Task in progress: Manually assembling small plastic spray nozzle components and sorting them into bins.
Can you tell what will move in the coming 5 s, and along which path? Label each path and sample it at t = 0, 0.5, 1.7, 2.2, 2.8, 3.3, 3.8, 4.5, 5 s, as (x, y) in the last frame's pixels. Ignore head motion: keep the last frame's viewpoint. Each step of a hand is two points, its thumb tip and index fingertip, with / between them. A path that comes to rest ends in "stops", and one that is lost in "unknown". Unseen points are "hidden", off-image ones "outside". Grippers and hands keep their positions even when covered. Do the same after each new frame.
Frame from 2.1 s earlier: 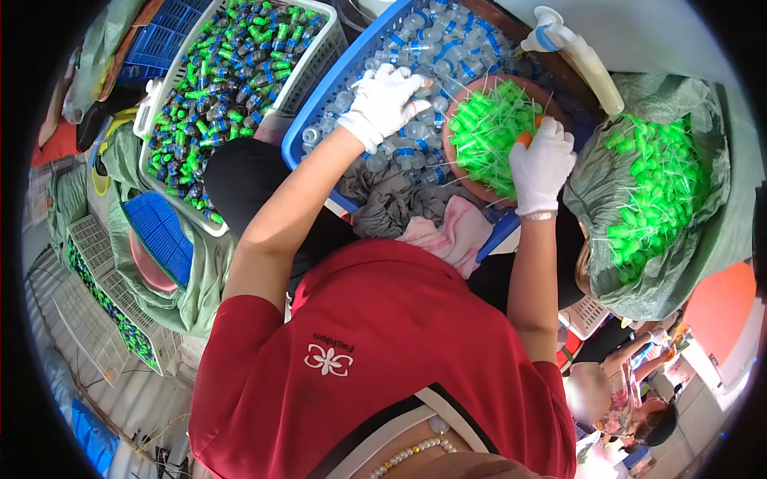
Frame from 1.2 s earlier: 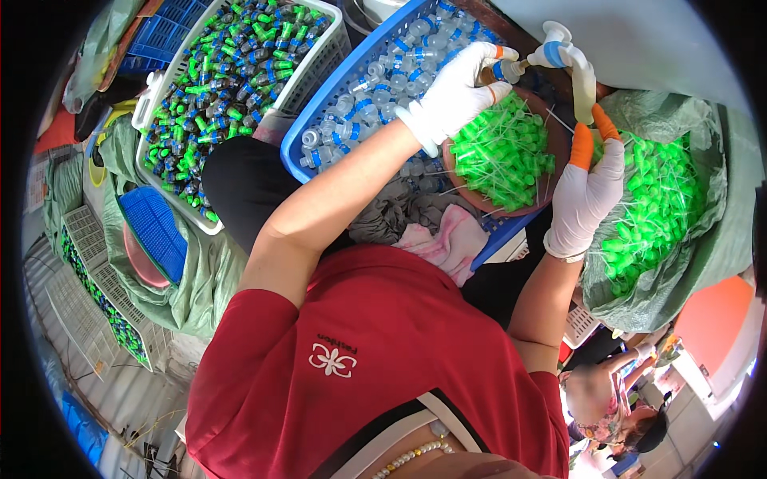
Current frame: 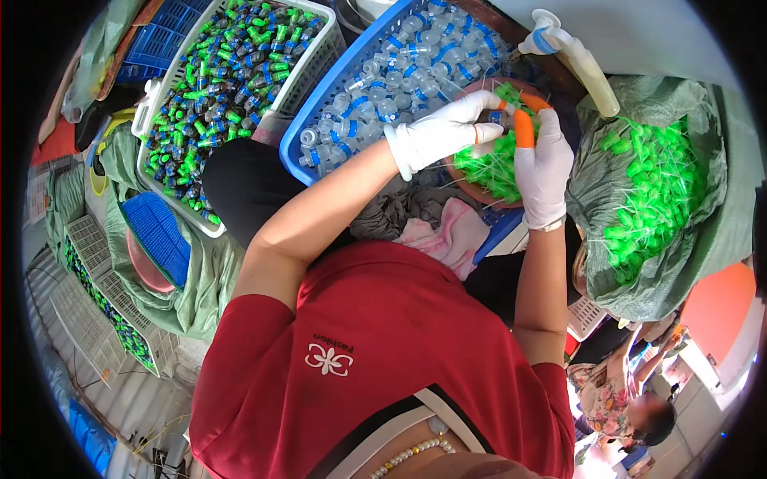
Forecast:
translucent dispenser tube lever: (593, 80) (593, 80) (593, 80) (593, 80) (593, 80) (576, 79) (574, 79) (592, 79) (592, 79)
small bottle with blue label: (496, 117) (500, 126) (447, 166) hidden hidden hidden hidden hidden hidden
green cap with dip tube: (531, 120) (520, 125) (468, 168) hidden hidden hidden hidden hidden hidden
small bottle with blue label: hidden hidden hidden (398, 99) (499, 63) (502, 60) (499, 60) (488, 107) (493, 119)
green cap with dip tube: hidden hidden hidden (541, 151) (587, 136) (590, 132) (590, 130) (545, 134) (533, 133)
left hand: (501, 135)/(515, 110) (496, 145)/(506, 119) (449, 181)/(459, 159) (376, 109)/(394, 92) (493, 80)/(505, 50) (500, 78)/(509, 51) (499, 77)/(508, 50) (491, 125)/(507, 97) (498, 138)/(509, 112)
right hand: (519, 120)/(528, 101) (513, 128)/(507, 121) (456, 181)/(463, 162) (526, 173)/(526, 156) (567, 132)/(580, 122) (574, 125)/(586, 103) (573, 124)/(585, 103) (532, 134)/(542, 118) (519, 128)/(527, 118)

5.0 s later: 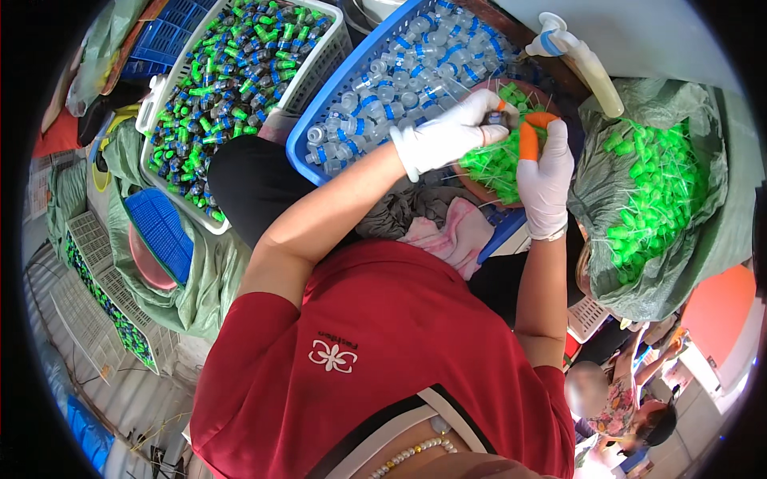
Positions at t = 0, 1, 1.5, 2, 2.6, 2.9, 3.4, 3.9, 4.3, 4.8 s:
translucent dispenser tube lever: (597, 81) (597, 81) (597, 81) (597, 81) (597, 81) (580, 77) (578, 77) (600, 80) stops
small bottle with blue label: (499, 119) (449, 157) hidden hidden hidden hidden hidden hidden hidden hidden
green cap with dip tube: (538, 133) (471, 160) hidden hidden hidden hidden hidden hidden hidden hidden
small bottle with blue label: hidden hidden (404, 56) (407, 63) (504, 62) (507, 60) (505, 61) (496, 96) (480, 152) (445, 163)
green cap with dip tube: hidden hidden hidden (523, 128) (598, 138) (593, 129) (590, 124) (572, 132) (513, 159) (474, 167)
left hand: (504, 138)/(515, 112) (448, 164)/(458, 141) (413, 76)/(407, 60) (422, 72)/(415, 60) (508, 77)/(514, 50) (512, 76)/(514, 52) (508, 77)/(513, 54) (498, 109)/(507, 82) (490, 172)/(499, 154) (447, 180)/(455, 153)
right hand: (524, 127)/(532, 117) (469, 168)/(474, 153) (515, 146)/(508, 126) (514, 150)/(512, 135) (586, 135)/(600, 121) (582, 121)/(593, 106) (581, 121)/(590, 97) (562, 132)/(581, 116) (506, 159)/(509, 148) (468, 170)/(463, 159)

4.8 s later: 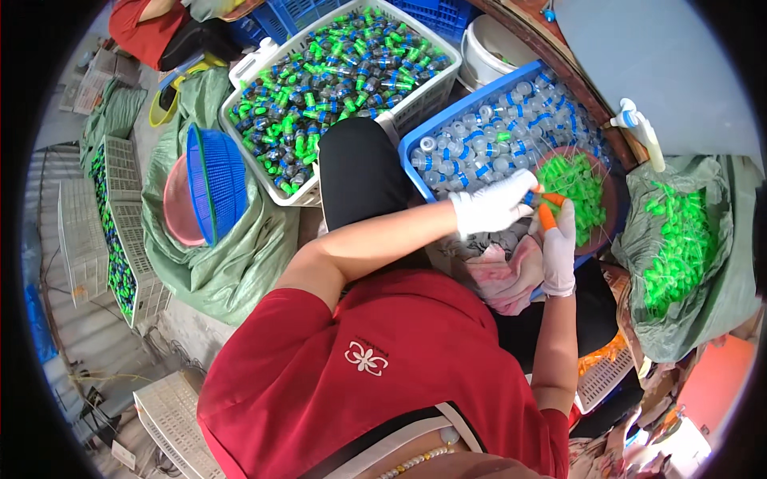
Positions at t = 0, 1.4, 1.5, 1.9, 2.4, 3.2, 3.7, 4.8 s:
translucent dispenser tube lever: (652, 145) (652, 145) (652, 145) (652, 145) (652, 145) (637, 147) (636, 148) (649, 149)
small bottle with blue label: hidden hidden hidden hidden (565, 129) (589, 130) (589, 131) (566, 189)
green cap with dip tube: (505, 137) hidden hidden hidden (623, 194) (641, 184) (640, 186) (574, 201)
left hand: (527, 213)/(540, 190) (361, 82)/(367, 61) (383, 87)/(389, 69) (487, 137)/(490, 128) (554, 137)/(565, 120) (587, 146)/(593, 125) (585, 145)/(593, 126) (562, 198)/(576, 176)
right hand: (546, 207)/(543, 198) (497, 142)/(496, 132) (498, 141)/(497, 134) (520, 143)/(518, 135) (612, 193)/(622, 182) (632, 180)/(642, 165) (632, 182)/(641, 167) (574, 195)/(575, 191)

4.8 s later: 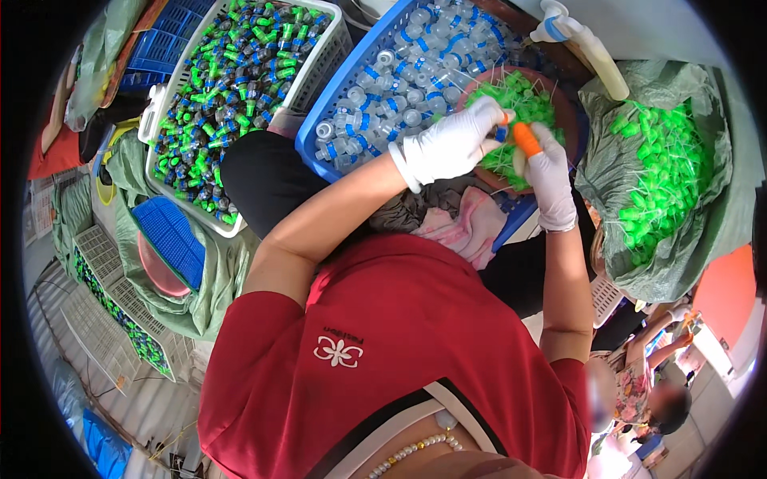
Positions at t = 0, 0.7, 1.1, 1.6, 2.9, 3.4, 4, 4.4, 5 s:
small bottle with blue label: (499, 132) (380, 76) hidden hidden hidden hidden hidden hidden hidden
green cap with dip tube: (516, 137) (403, 81) hidden hidden hidden hidden hidden hidden hidden
small bottle with blue label: hidden hidden (429, 90) (483, 59) (509, 50) (517, 107) (508, 119) (509, 129) (402, 67)
green cap with dip tube: hidden hidden (485, 101) (601, 122) (605, 106) (548, 115) (527, 123) (529, 134) (428, 70)
left hand: (496, 142)/(506, 113) (384, 100)/(389, 77) (429, 106)/(434, 96) (477, 71)/(479, 46) (506, 67)/(512, 40) (514, 135)/(528, 114) (507, 139)/(520, 104) (506, 142)/(522, 113) (406, 86)/(411, 58)
right hand: (513, 133)/(514, 126) (483, 130)/(485, 119) (478, 119)/(481, 105) (577, 113)/(590, 116) (594, 100)/(609, 80) (535, 114)/(543, 105) (533, 114)/(531, 112) (521, 142)/(527, 130) (475, 118)/(476, 105)

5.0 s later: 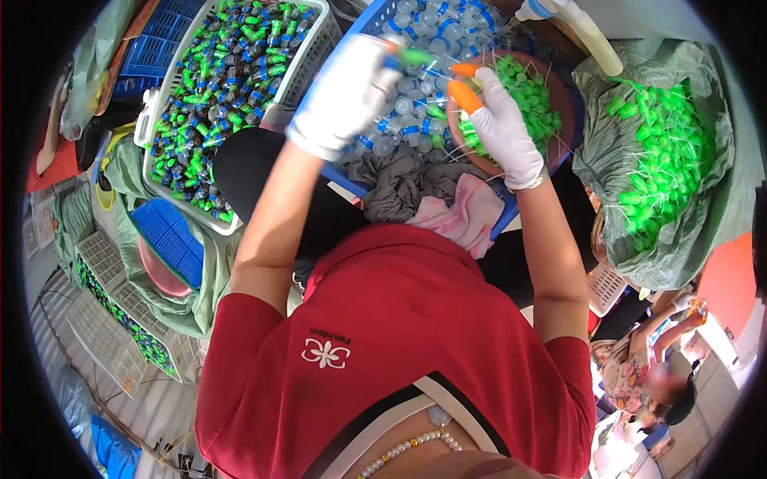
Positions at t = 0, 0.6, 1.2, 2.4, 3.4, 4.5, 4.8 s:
translucent dispenser tube lever: (596, 42) (596, 42) (596, 42) (578, 42) (598, 45) stops
small bottle with blue label: hidden (388, 59) (496, 31) (507, 34) (482, 116) (459, 134) (451, 168)
green cap with dip tube: hidden hidden (568, 110) (606, 95) (512, 113) (483, 140) (467, 162)
left hand: (395, 74)/(399, 45) (385, 77)/(395, 61) (475, 35)/(482, 17) (508, 54)/(516, 21) (488, 126)/(490, 116) (463, 149)/(467, 127) (454, 182)/(461, 153)
right hand: (467, 103)/(469, 90) (430, 107)/(433, 103) (554, 113)/(554, 86) (587, 83)/(594, 62) (504, 113)/(503, 100) (485, 149)/(482, 129) (464, 170)/(460, 157)

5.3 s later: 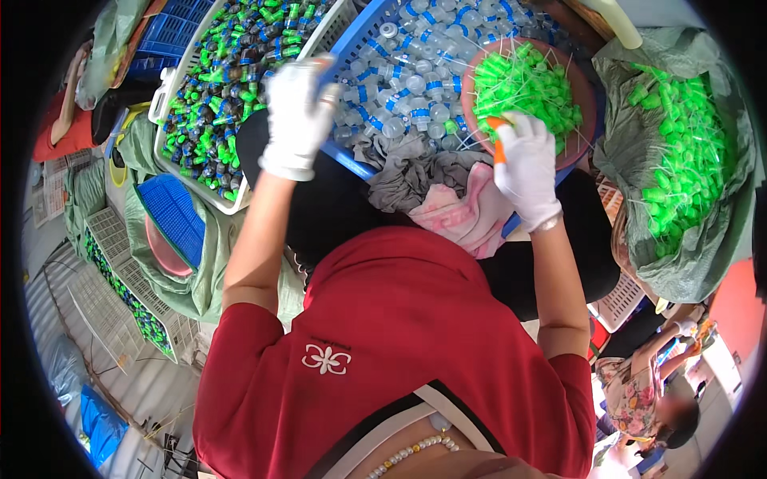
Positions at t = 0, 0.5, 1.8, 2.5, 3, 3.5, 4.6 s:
translucent dispenser tube lever: (617, 20) (617, 20) (587, 19) (603, 12) stops
small bottle with blue label: hidden (428, 70) (514, 13) (522, 96) (514, 112) (489, 100) hidden
green cap with dip tube: hidden (543, 108) (612, 66) (552, 107) (533, 116) (505, 101) hidden
left hand: (326, 85)/(328, 61) (418, 79)/(428, 63) (517, 28)/(519, 5) (519, 120)/(530, 96) (508, 120)/(520, 95) (490, 114)/(502, 88) (434, 82)/(440, 63)
right hand: (501, 146)/(501, 124) (536, 117)/(539, 99) (598, 60)/(605, 40) (544, 102)/(555, 98) (531, 129)/(530, 118) (503, 106)/(499, 95) (500, 122)/(503, 112)

